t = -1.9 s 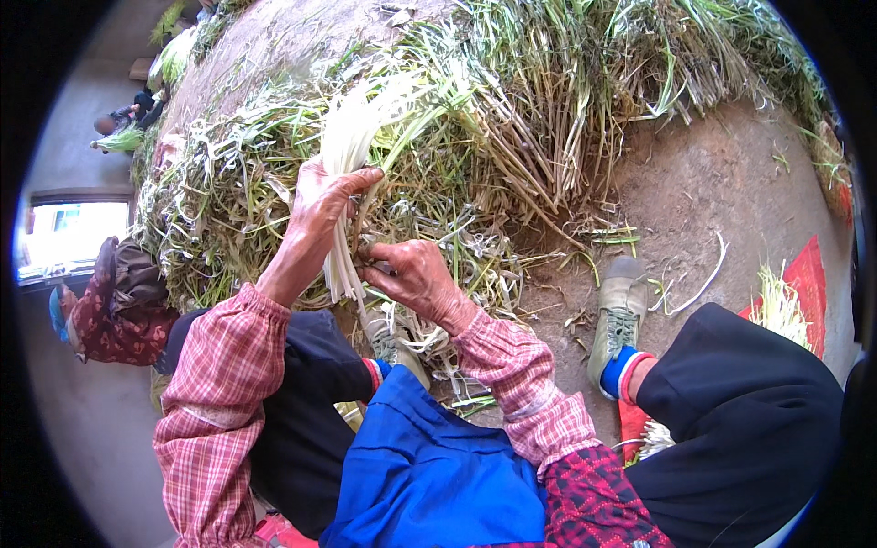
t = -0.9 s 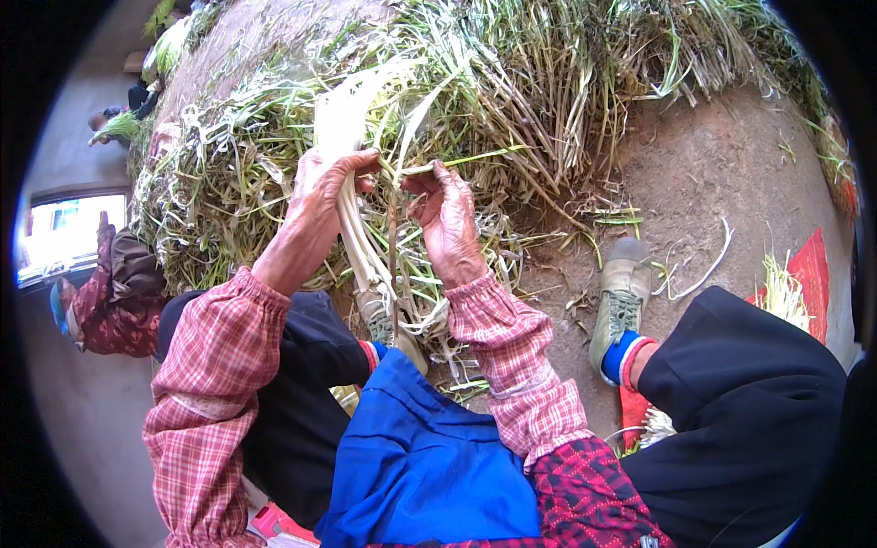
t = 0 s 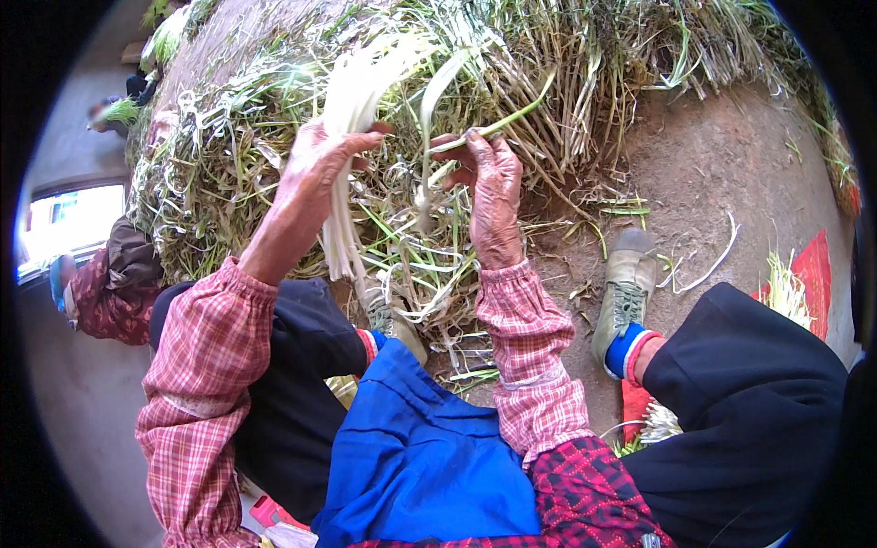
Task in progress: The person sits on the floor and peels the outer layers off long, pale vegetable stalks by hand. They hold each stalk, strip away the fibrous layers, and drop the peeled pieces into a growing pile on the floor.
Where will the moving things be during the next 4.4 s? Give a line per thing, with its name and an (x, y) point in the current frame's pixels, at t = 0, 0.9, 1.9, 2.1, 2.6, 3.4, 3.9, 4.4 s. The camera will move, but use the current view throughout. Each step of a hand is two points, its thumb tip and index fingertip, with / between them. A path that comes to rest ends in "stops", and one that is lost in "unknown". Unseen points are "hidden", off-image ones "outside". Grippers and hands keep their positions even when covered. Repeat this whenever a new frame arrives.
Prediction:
bundle of pale peeled stalks: (345, 126) (358, 142) (165, 105) (131, 122) (212, 99) (307, 122) (292, 121) (286, 123)
long leafy vegetable stalk: (426, 148) (397, 152) (224, 119) (209, 123) (280, 130) hidden hidden hidden
long leafy vegetable stalk: hidden hidden hidden hidden hidden (499, 98) (473, 104) (385, 157)
left hand: (368, 137)/(363, 122) (395, 148)/(395, 138) (184, 83)/(189, 74) (145, 96)/(152, 82) (232, 67)/(244, 61) (331, 112)/(330, 101) (314, 98)/(319, 86) (308, 113)/(312, 96)
right hand: (473, 132)/(459, 134) (438, 145)/(422, 148) (451, 242)/(465, 244) (461, 258)/(469, 255) (354, 189)/(348, 182) (500, 136)/(511, 132) (485, 137)/(490, 137) (390, 178)/(386, 168)

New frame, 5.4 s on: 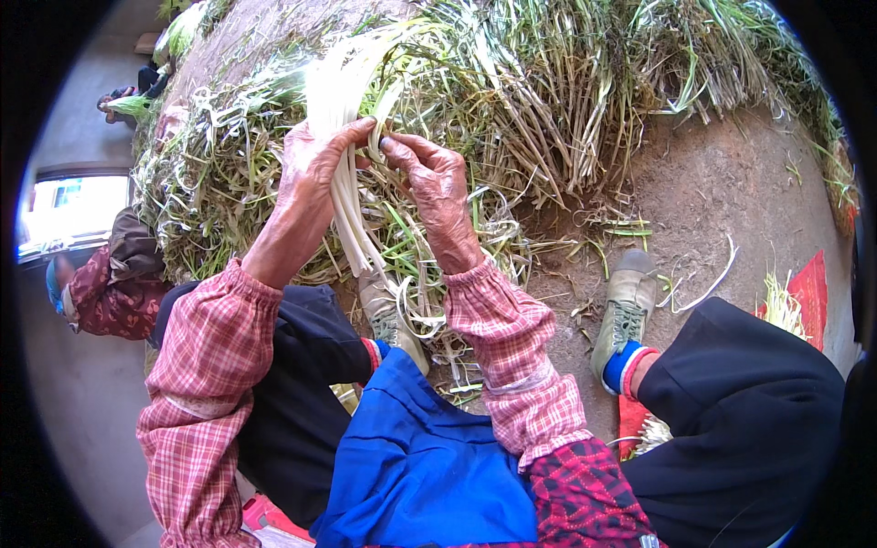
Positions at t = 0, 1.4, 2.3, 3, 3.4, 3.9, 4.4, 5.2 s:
bundle of pale peeled stalks: (334, 126) (296, 116) (352, 129) (331, 118) (201, 109) (212, 130) (245, 109) (268, 118)
long leafy vegetable stalk: (377, 140) (362, 136) (399, 143) (377, 151) (278, 145) (283, 151) (389, 161) hidden
left hand: (370, 125)/(369, 116) (323, 116)/(329, 115) (383, 147)/(375, 134) (365, 123)/(364, 118) (222, 87)/(228, 80) (223, 96)/(241, 87) (267, 94)/(270, 80) (278, 95)/(289, 91)
right hand: (387, 145)/(381, 142) (480, 153)/(461, 150) (414, 141)/(402, 145) (377, 186)/(365, 187) (416, 271)/(424, 262) (412, 196)/(416, 185) (391, 188)/(382, 202) (516, 122)/(523, 119)

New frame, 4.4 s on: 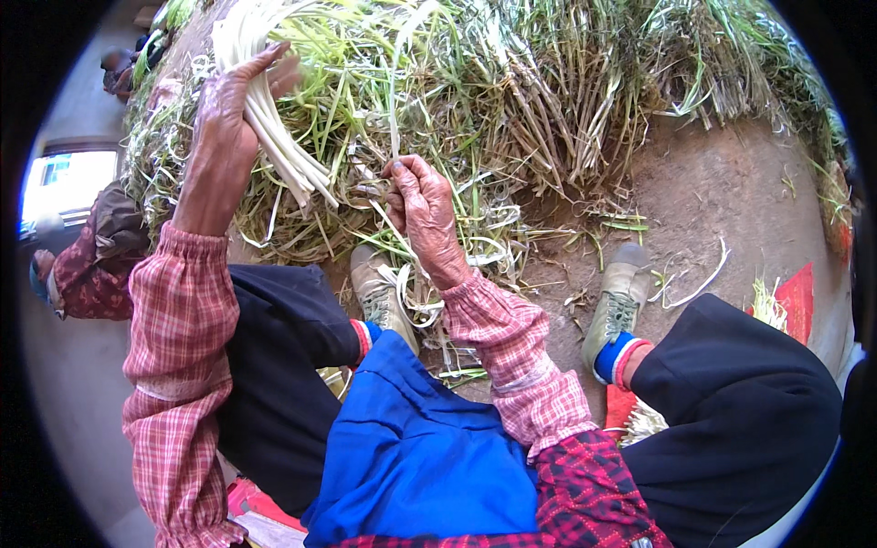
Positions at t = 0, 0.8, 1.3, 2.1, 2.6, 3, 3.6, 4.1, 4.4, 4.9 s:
bundle of pale peeled stalks: (248, 75) (273, 85) (287, 95) (346, 106) (346, 107) (334, 108) (238, 68) (228, 77) (277, 74) (277, 73)
long leafy vegetable stalk: hidden (510, 90) (495, 101) (385, 133) (386, 139) (372, 138) (304, 123) (308, 113) (353, 125) (397, 122)
left hand: (273, 61)/(276, 48) (286, 61)/(297, 59) (303, 63)/(307, 66) (381, 119)/(381, 113) (374, 126)/(387, 118) (367, 95)/(369, 92) (259, 46)/(265, 41) (248, 50)/(257, 48) (301, 49)/(304, 50) (281, 53)/(310, 45)
right hand: (395, 165)/(384, 179) (521, 109)/(527, 108) (490, 122)/(476, 122) (399, 135)/(393, 138) (431, 128)/(419, 123) (446, 121)/(422, 133) (402, 267)/(411, 273) (420, 223)/(432, 226) (384, 196)/(401, 191) (411, 177)/(401, 189)

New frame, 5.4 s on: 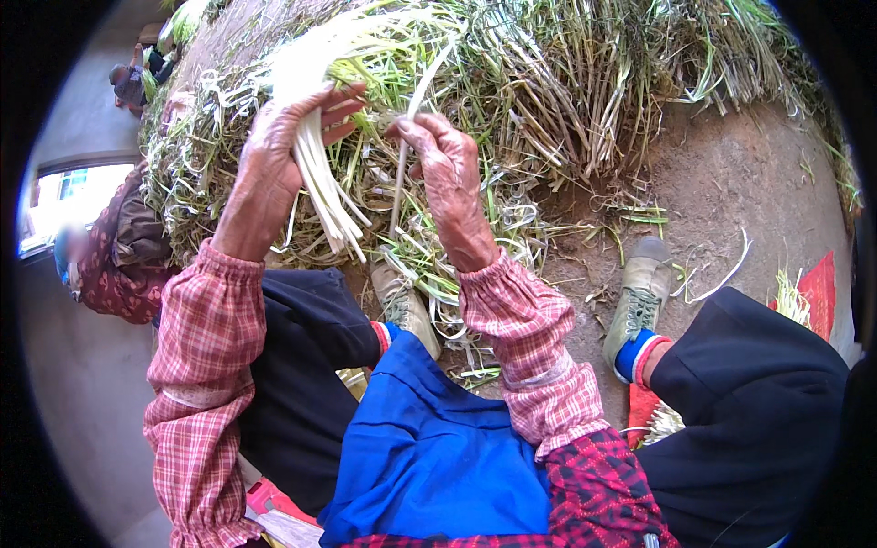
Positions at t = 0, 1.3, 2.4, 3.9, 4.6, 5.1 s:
bundle of pale peeled stalks: (302, 107) (204, 87) (291, 102) (355, 110) (332, 115) (389, 125)
long leafy vegetable stalk: hidden hidden (507, 90) (401, 141) (405, 147) (432, 135)
left hand: (322, 89)/(331, 81) (216, 64)/(226, 48) (311, 88)/(310, 90) (391, 120)/(386, 120) (361, 116)/(356, 105) (418, 139)/(415, 122)
right hand: (405, 125)/(394, 135) (478, 152)/(478, 154) (509, 106)/(499, 108) (418, 144)/(405, 144) (531, 153)/(519, 157) (447, 133)/(438, 134)

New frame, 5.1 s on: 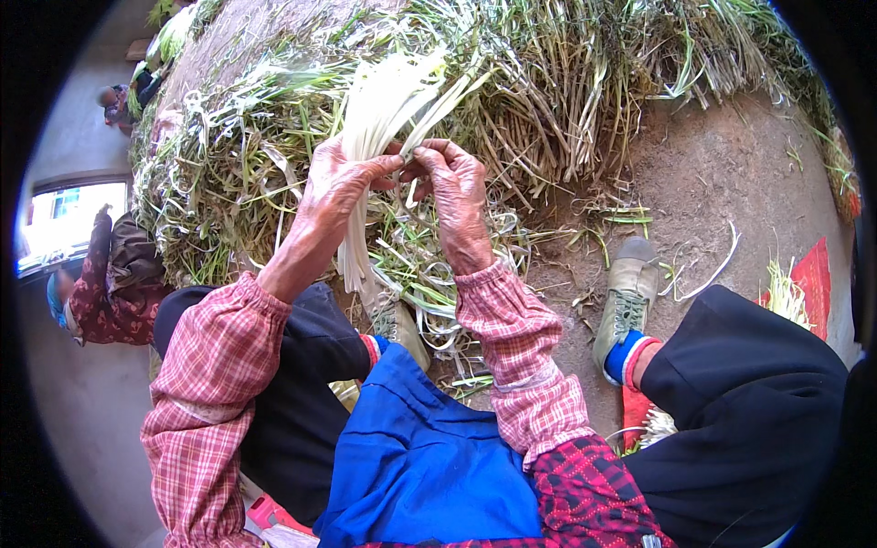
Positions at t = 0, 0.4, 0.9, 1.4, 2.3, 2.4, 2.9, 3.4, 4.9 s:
bundle of pale peeled stalks: (364, 144) (346, 137) (245, 116) (204, 118) (237, 111) (186, 107) (216, 134) (227, 132) (315, 130)
long leafy vegetable stalk: (407, 151) (384, 150) (306, 147) (285, 146) hidden hidden hidden hidden hidden
long leafy vegetable stalk: hidden hidden hidden hidden hidden hidden hidden (439, 117) (348, 194)
left hand: (393, 156)/(390, 139) (382, 143)/(384, 136) (270, 99)/(274, 95) (221, 96)/(234, 85) (251, 78)/(258, 72) (209, 78)/(217, 67) (225, 93)/(240, 81) (237, 92)/(248, 80) (341, 130)/(345, 121)
right hand: (422, 148)/(414, 149) (429, 157)/(416, 159) (405, 219)/(417, 235) (443, 202)/(467, 209) (442, 140)/(447, 135) (473, 128)/(486, 115) (475, 125)/(475, 122) (401, 265)/(394, 256) (357, 248)/(350, 240)

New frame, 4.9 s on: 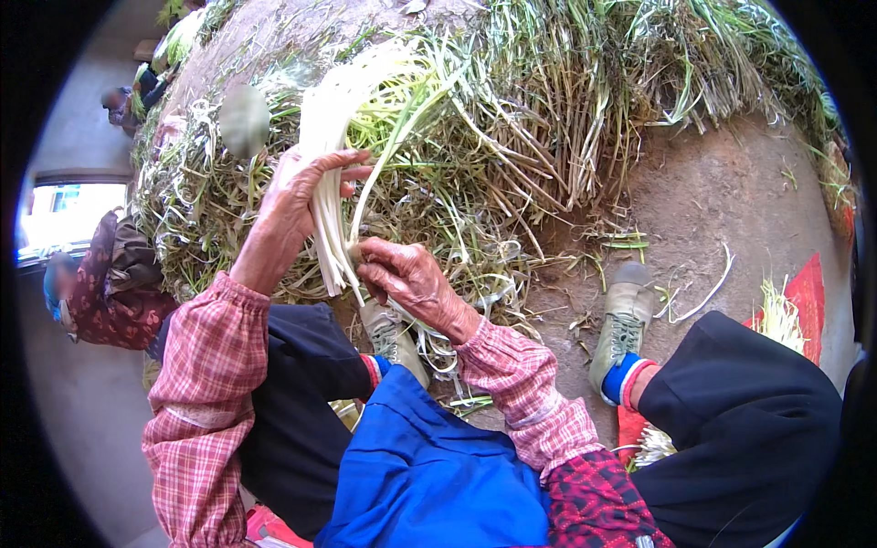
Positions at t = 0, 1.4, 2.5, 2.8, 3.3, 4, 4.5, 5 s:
bundle of pale peeled stalks: (323, 151) (358, 164) (362, 168) (372, 167) (365, 170) (369, 172) (341, 154) (302, 135)
long leafy vegetable stalk: (359, 219) (390, 198) (385, 233) (392, 243) (385, 249) (389, 251) (385, 232) (371, 218)
left hand: (350, 152)/(353, 143) (389, 174)/(390, 170) (393, 177)/(393, 167) (403, 183)/(401, 172) (385, 192)/(401, 176) (398, 181)/(400, 182) (365, 164)/(365, 160) (331, 126)/(329, 123)
right hand: (361, 270)/(355, 262) (396, 184)/(401, 183) (432, 162)/(397, 169) (419, 164)/(404, 171) (419, 169)/(406, 174) (416, 175)/(406, 172) (426, 176)/(413, 175) (428, 184)/(405, 211)

